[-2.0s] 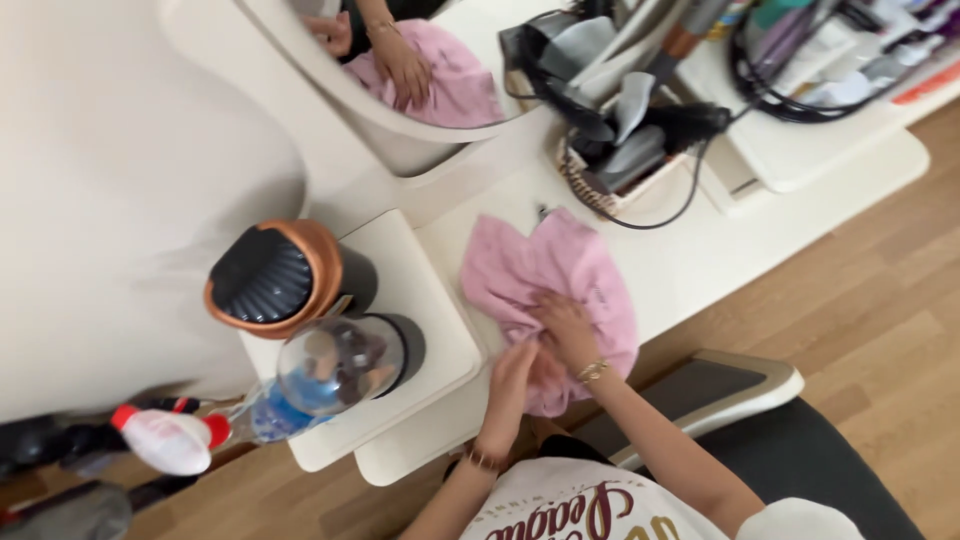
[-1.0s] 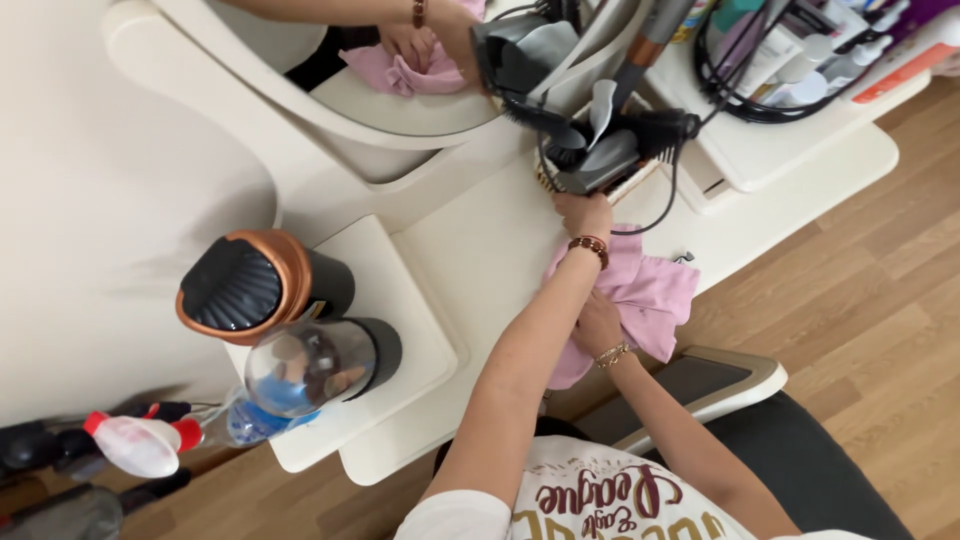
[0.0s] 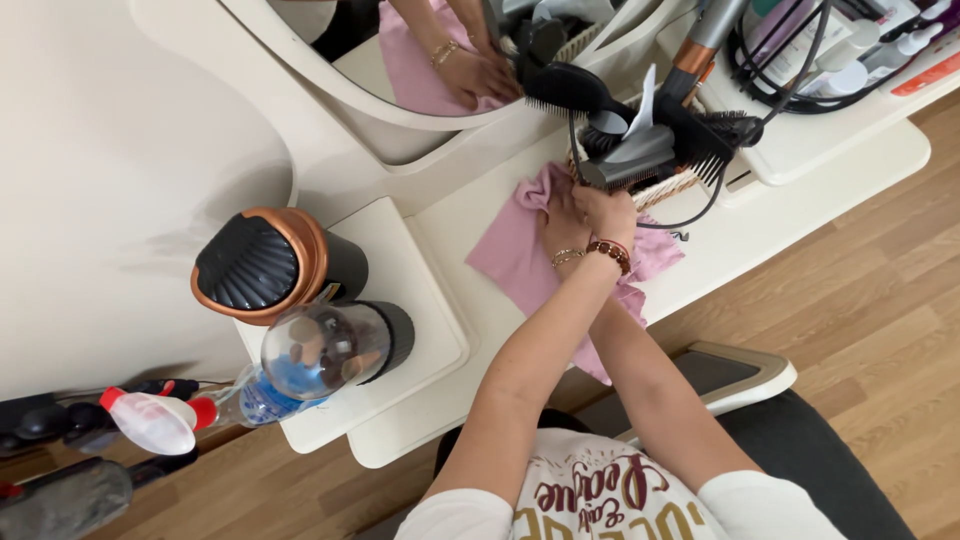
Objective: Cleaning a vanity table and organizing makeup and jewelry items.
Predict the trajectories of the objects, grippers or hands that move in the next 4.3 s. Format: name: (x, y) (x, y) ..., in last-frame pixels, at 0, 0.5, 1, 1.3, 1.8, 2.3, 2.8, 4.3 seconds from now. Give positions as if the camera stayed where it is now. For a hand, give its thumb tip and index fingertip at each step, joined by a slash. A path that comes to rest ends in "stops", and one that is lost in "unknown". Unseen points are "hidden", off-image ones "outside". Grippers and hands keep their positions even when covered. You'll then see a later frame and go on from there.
pink cleaning cloth: (537, 255) (723, 371) (642, 307) (665, 267) (646, 253) (689, 230) (736, 331) (628, 336)
wicker basket of hair tools: (638, 158) (647, 172) (639, 189) (636, 186) (643, 190) (671, 185) (678, 186) (643, 202)
left hand: (616, 195)/(585, 188) (624, 194)/(589, 193) (599, 205)/(581, 197) (589, 206)/(567, 196) (577, 211)/(561, 190) (590, 199)/(594, 188) (588, 197)/(600, 192) (581, 210)/(581, 197)
right hand: (543, 217)/(559, 189) (741, 369)/(740, 362) (566, 309)/(574, 281) (590, 229)/(606, 199) (574, 220)/(575, 200) (620, 214)/(627, 190) (712, 301)/(732, 288) (582, 349)/(589, 326)

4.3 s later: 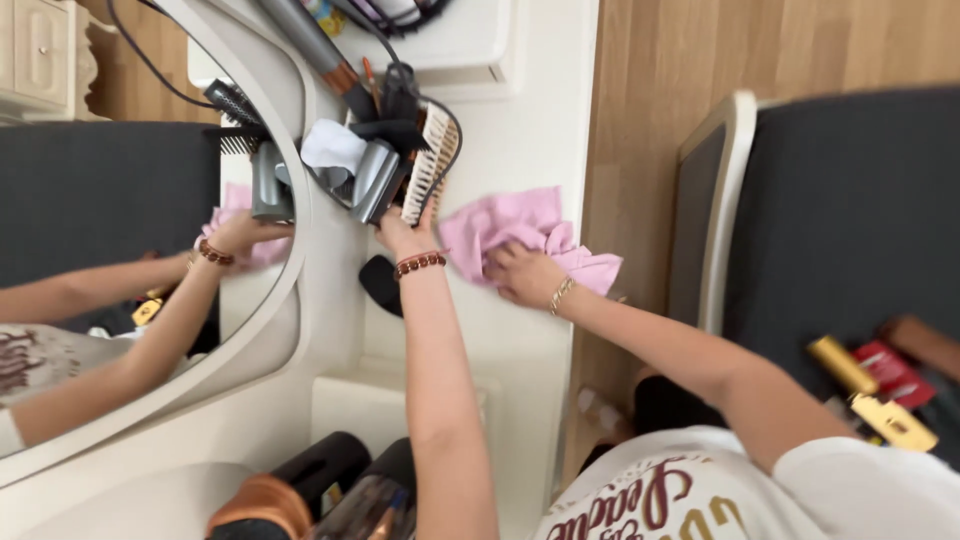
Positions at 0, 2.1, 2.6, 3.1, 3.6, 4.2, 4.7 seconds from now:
pink cleaning cloth: (522, 237) hidden (576, 249) (518, 265) (498, 276) (503, 272) (504, 270)
wicker basket of hair tools: (393, 162) (379, 160) (367, 164) (345, 147) stops
black paddle hairbrush: (381, 285) (381, 285) (381, 285) (381, 285) (304, 236) (221, 53) (251, 86)
left hand: (393, 205)/(388, 194) (397, 212)/(368, 207) (404, 197)/(388, 210) (392, 231)/(350, 242) (345, 225)/(325, 234) (274, 56)/(259, 55) (292, 80)/(246, 89)

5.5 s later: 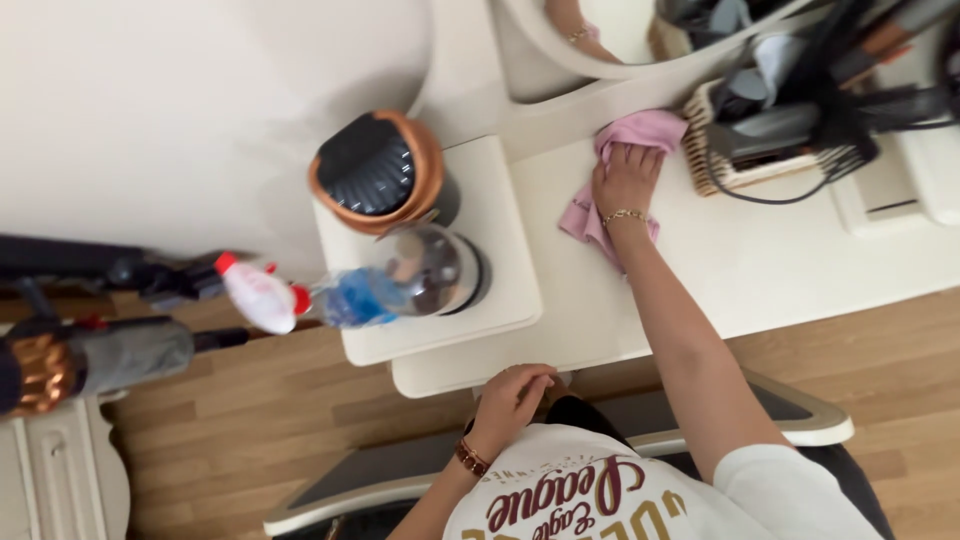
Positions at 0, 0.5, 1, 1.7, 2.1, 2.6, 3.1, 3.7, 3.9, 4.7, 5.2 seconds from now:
pink cleaning cloth: (627, 165) (658, 333) (560, 340) (418, 378) (374, 397) (437, 374) (453, 449) (458, 264) (463, 282) (469, 500) outside
clear-domed makeup brush holder: (432, 270) (432, 270) (432, 270) (432, 270) (432, 270) (432, 270) (432, 270) (447, 233) (455, 219) (504, 330) (490, 386)
left hand: (547, 380)/(554, 375) (462, 392)/(471, 385) (414, 367)/(422, 353) (347, 374)/(376, 358) (347, 362)/(381, 350) (432, 391)/(455, 344) (427, 396)/(416, 376) (495, 264)/(421, 207) (494, 263)/(429, 209) (502, 378)/(476, 301) (465, 427)/(451, 338)
right hand: (599, 166)/(620, 142) (660, 322)/(656, 319) (570, 334)/(572, 321) (496, 377)/(494, 359) (435, 375)/(438, 357) (503, 394)/(513, 391) (483, 451)/(470, 375) (460, 237)/(476, 224) (457, 221)/(470, 204) (474, 418)/(488, 349) outside/(302, 515)

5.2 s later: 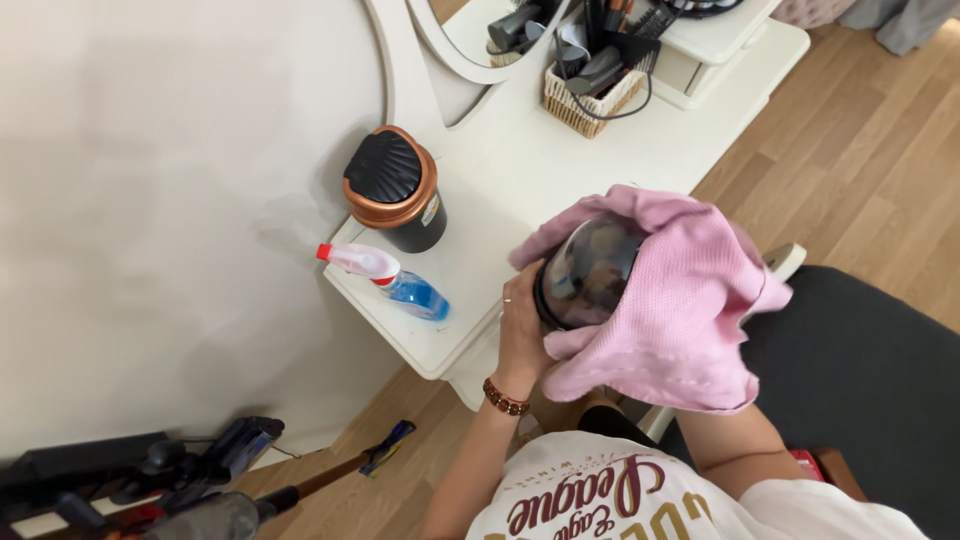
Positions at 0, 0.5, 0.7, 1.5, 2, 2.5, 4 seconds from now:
pink cleaning cloth: (675, 307) (730, 303) (762, 260) (736, 253) (790, 221) (785, 220) (773, 168)
clear-domed makeup brush holder: (588, 273) (599, 290) (620, 279) (641, 236) (669, 232) (691, 209) (639, 129)
left hand: (593, 326)/(538, 260) (598, 326)/(550, 259) (610, 320)/(569, 248) (660, 278)/(599, 207) (682, 281)/(629, 197) (682, 282)/(657, 209) (706, 196)/(612, 148)
right hand: (685, 252)/(589, 226) (626, 248)/(585, 226) (637, 241)/(607, 221) (655, 234)/(654, 170) (679, 236)/(683, 152) (703, 176)/(658, 172) (694, 179)/(721, 83)

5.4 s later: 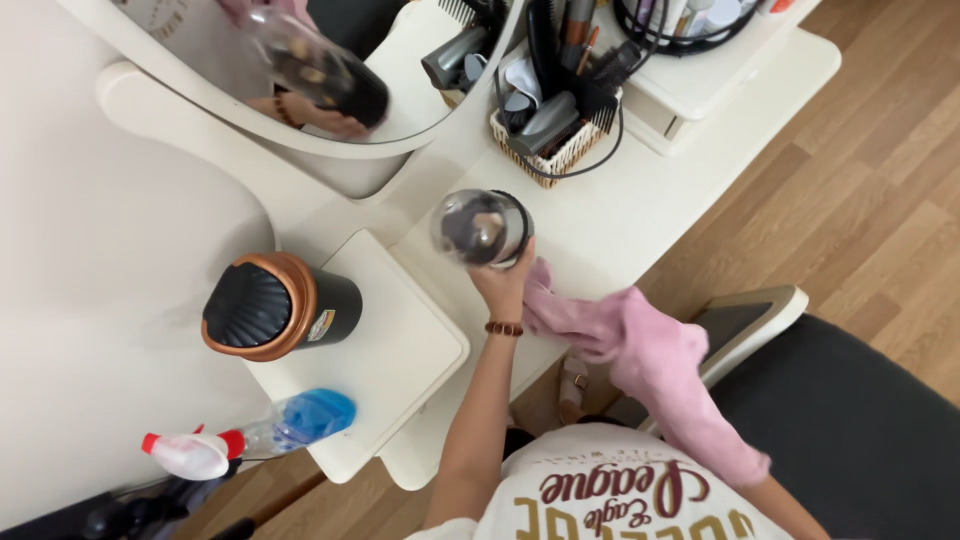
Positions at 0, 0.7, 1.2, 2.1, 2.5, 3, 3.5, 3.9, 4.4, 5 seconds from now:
pink cleaning cloth: (653, 360) (753, 344) (583, 240) (750, 291) (788, 336) (759, 373) (646, 414) (896, 307) (703, 354) (772, 329)
clear-domed makeup brush holder: (483, 229) (479, 167) (459, 251) (478, 277) (480, 289) (479, 292) (487, 293) (484, 285) (474, 273) (471, 185)
left hand: (534, 242)/(492, 228) (520, 184)/(457, 188) (505, 251)/(448, 261) (527, 296)/(498, 280) (528, 312)/(492, 283) (531, 312)/(497, 292) (534, 320)/(493, 290) (535, 313)/(492, 282) (527, 300)/(478, 269) (514, 204)/(447, 205)
right hand: (600, 351)/(605, 317) (669, 334)/(680, 310) (541, 209)/(526, 210) (679, 280)/(710, 225) (813, 348)/(803, 335) (793, 359)/(789, 343) (659, 349)/(654, 337) (758, 345)/(747, 329) (774, 328)/(764, 316) (840, 324)/(848, 313)

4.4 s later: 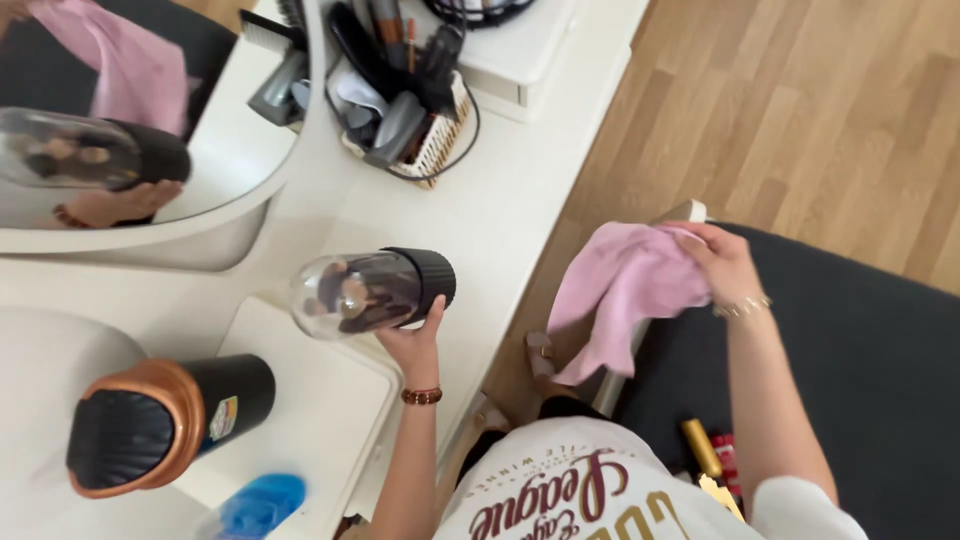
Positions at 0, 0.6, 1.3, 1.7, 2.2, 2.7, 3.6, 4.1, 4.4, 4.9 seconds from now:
pink cleaning cloth: (627, 288) (673, 245) (600, 222) (519, 245) (368, 348) (438, 363) (482, 312) (521, 298) (522, 296) (591, 280)
clear-domed makeup brush holder: (375, 293) (350, 203) (343, 146) stops
black and copper mini bin: (162, 420) (162, 420) (162, 420) (162, 420) (162, 420) (169, 377) (275, 247) (304, 250) (301, 249) (310, 251)
left hand: (441, 299)/(384, 285) (401, 206)/(337, 229) (399, 159)/(332, 186) (435, 270)/(354, 271) (280, 392)/(212, 444) (257, 347)/(185, 409) (345, 238)/(286, 272) (354, 245)/(324, 288) (352, 257)/(329, 286) (510, 275)/(542, 266)
right hand: (679, 242)/(668, 232) (727, 221)/(731, 208) (638, 201)/(637, 186) (555, 214)/(551, 206) (378, 309)/(370, 301) (468, 316)/(458, 307) (519, 267)/(509, 257) (571, 257)/(561, 245) (572, 251)/(563, 240) (680, 272)/(672, 260)

